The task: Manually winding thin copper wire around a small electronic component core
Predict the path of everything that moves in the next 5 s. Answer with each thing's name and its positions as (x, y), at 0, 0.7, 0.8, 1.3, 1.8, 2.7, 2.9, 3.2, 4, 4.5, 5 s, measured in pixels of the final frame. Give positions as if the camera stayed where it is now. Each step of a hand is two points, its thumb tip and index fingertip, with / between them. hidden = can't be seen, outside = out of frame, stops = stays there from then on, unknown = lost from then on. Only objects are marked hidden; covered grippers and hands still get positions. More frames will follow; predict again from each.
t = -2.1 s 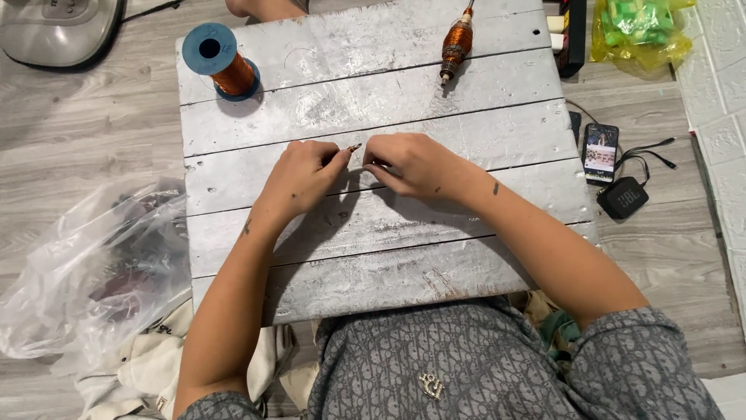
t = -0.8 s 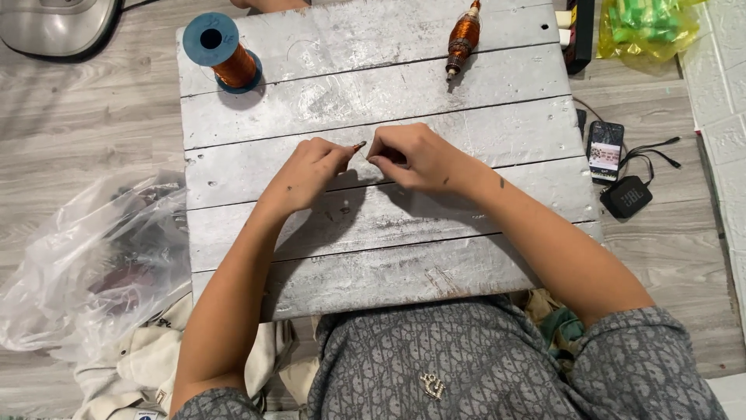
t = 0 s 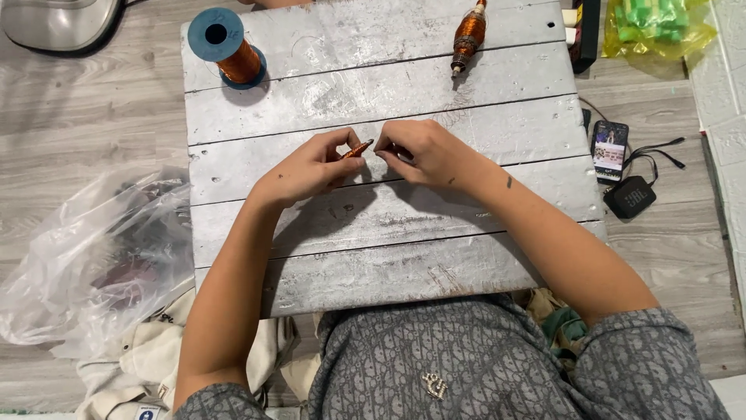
small copper-wound rod core: (354, 152) (372, 165) (371, 161) (359, 142) (361, 146) (351, 150) (342, 143) (341, 133) (353, 139) (357, 132) (362, 162)
left hand: (360, 162)/(358, 165) (372, 166)/(373, 170) (369, 161)/(365, 163) (356, 138)/(356, 148) (359, 150)/(361, 151) (356, 156)/(354, 162) (350, 154)/(353, 148) (349, 140)/(343, 144) (357, 147)/(363, 138) (356, 135)/(357, 150) (361, 161)/(357, 181)
right hand: (381, 154)/(383, 154) (386, 137)/(389, 138) (383, 146)/(388, 145) (384, 150)/(387, 149) (378, 156)/(384, 155) (380, 162)/(378, 164) (380, 174)/(377, 175) (388, 157)/(387, 166) (386, 149)/(384, 152) (390, 147)/(396, 150) (386, 148)/(391, 156)

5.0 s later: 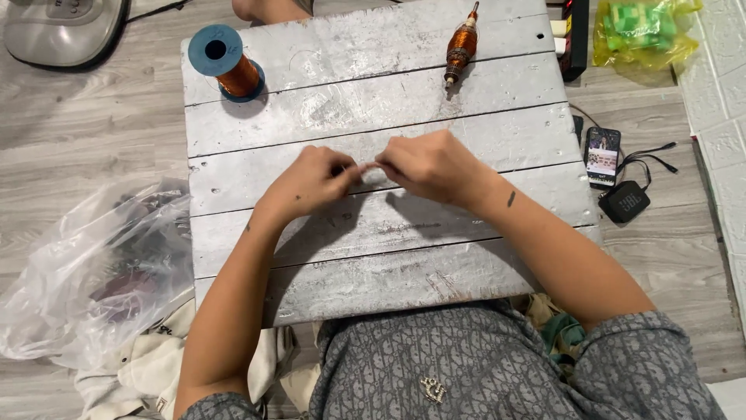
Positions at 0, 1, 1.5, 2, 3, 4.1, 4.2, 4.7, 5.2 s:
small copper-wound rod core: (360, 169) (370, 171) (356, 140) (370, 181) (363, 146) (377, 198) (385, 187) (344, 126) (392, 184)
left hand: (359, 168)/(356, 187) (373, 172)/(369, 183) (359, 143)/(350, 158) (375, 186)/(365, 187) (365, 148)/(359, 164) (378, 203)/(373, 210) (374, 190)/(367, 197) (347, 130)/(340, 142) (383, 187)/(379, 186)
right hand: (384, 155)/(389, 163) (390, 156)/(392, 159) (386, 139)/(387, 142) (388, 174)/(392, 172) (393, 160)/(393, 161) (390, 168)/(391, 169) (386, 172)/(387, 172) (386, 147)/(385, 147) (386, 164)/(384, 166)

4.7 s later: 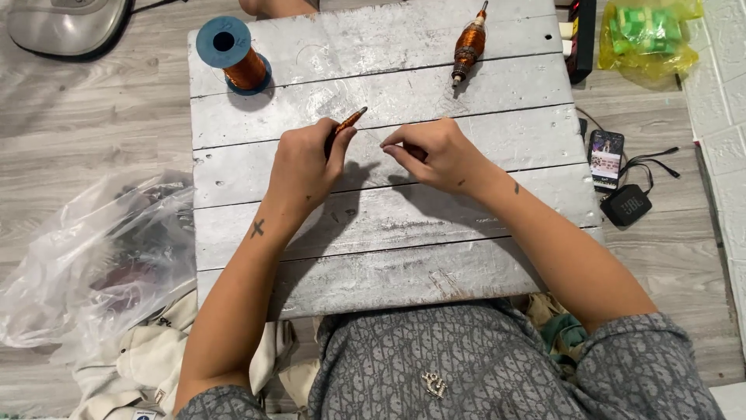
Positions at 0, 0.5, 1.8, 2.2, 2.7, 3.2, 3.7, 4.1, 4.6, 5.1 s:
small copper-wound rod core: (346, 124) (393, 182) (367, 143) (393, 178) (370, 132) (393, 189) (362, 132) (370, 135) (378, 159) (387, 147)
left hand: (349, 127)/(342, 140) (384, 185)/(380, 184) (369, 150)/(368, 152) (390, 180)/(390, 178) (376, 139)/(367, 141) (398, 192)/(391, 193) (367, 145)/(367, 144) (373, 140)/(367, 156) (376, 163)/(371, 165) (380, 154)/(375, 175)
right hand: (388, 145)/(387, 146) (387, 162)/(386, 164) (390, 156)/(392, 152) (396, 164)/(400, 170) (391, 144)/(390, 143) (395, 138)/(391, 136) (391, 157)/(382, 156) (385, 157)/(385, 156) (390, 147)/(390, 151) (388, 151)/(390, 150)

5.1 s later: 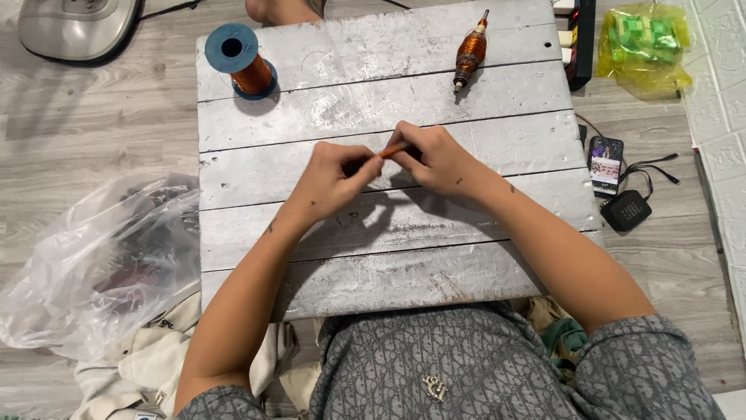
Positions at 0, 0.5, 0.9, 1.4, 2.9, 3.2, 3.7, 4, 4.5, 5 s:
small copper-wound rod core: (389, 150) (372, 149) (373, 136) (374, 156) (391, 188) (372, 142) (392, 176) (392, 182) (375, 130) (405, 186)
left hand: (383, 158)/(377, 179) (368, 150)/(366, 168) (371, 141)/(371, 169) (372, 163)/(373, 170) (382, 193)/(383, 198) (366, 155)/(363, 164) (383, 182)/(386, 189) (384, 193)/(389, 192) (362, 147)/(360, 147) (388, 189)/(382, 195)
right hand: (391, 155)/(392, 154) (385, 157)/(394, 162) (392, 148)/(386, 148) (385, 159)/(388, 158) (390, 166)/(392, 167) (388, 165)/(393, 164) (393, 157)/(397, 157) (391, 162)/(395, 158) (395, 155)/(404, 157) (406, 131)/(406, 134)

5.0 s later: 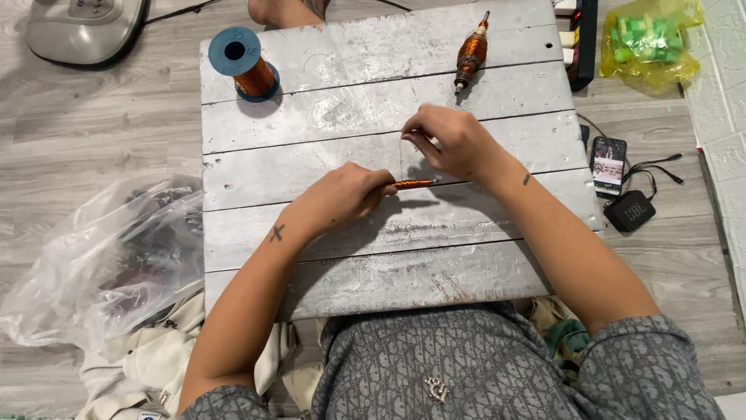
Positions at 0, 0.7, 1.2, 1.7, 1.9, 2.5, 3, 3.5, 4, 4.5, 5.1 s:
small copper-wound rod core: (407, 184) (358, 109) (398, 188) (362, 119) (389, 175) (367, 125) (358, 121) (358, 122) (372, 146) (376, 173) (374, 151)
left hand: (389, 187)/(383, 193) (347, 123)/(359, 143) (381, 191)/(385, 206) (355, 128)/(370, 145) (381, 175)/(383, 196) (358, 135)/(366, 155) (353, 128)/(360, 140) (353, 127)/(358, 143) (368, 148)/(361, 169) (367, 174)/(362, 190) (366, 155)/(372, 157)
right hand: (407, 130)/(407, 132) (392, 144)/(385, 129) (397, 136)/(395, 139) (399, 134)/(402, 134) (395, 138)/(398, 138) (392, 142)/(394, 142) (390, 144)/(396, 143) (386, 142)/(389, 143) (390, 147)/(390, 147) (385, 162)/(390, 160) (390, 158)/(396, 157)

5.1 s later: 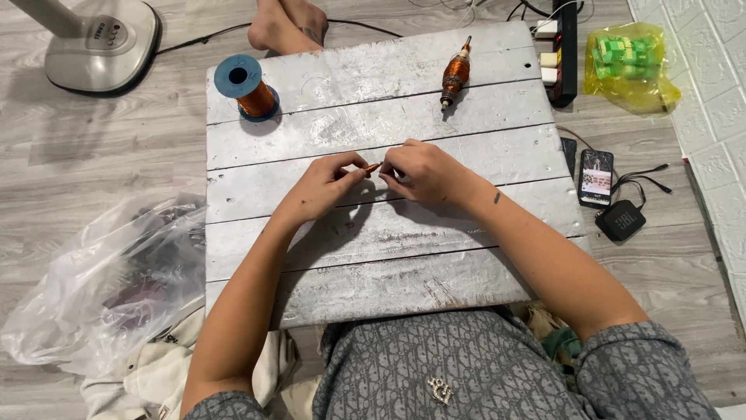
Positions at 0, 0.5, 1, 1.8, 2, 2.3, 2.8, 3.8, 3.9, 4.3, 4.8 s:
small copper-wound rod core: (368, 169) (364, 167) (373, 186) (379, 193) (365, 175) (369, 193) (373, 195) (359, 186) (359, 184) (365, 194) (361, 184)
left hand: (361, 173)/(367, 175) (365, 168)/(371, 179) (373, 185)/(376, 199) (376, 191)/(376, 206) (365, 175)/(364, 189) (368, 191)/(368, 205) (373, 195)/(376, 207) (360, 190)/(363, 192) (360, 188)/(364, 189) (365, 200)/(366, 199) (362, 190)/(367, 192)
right hand: (384, 176)/(390, 174) (386, 174)/(390, 171) (384, 174)/(388, 172) (383, 174)/(384, 173) (378, 183)/(381, 181) (379, 177)/(381, 176) (385, 180)/(385, 181) (380, 192)/(377, 191) (381, 189)/(380, 188) (376, 183)/(375, 183) (381, 181)/(382, 183)

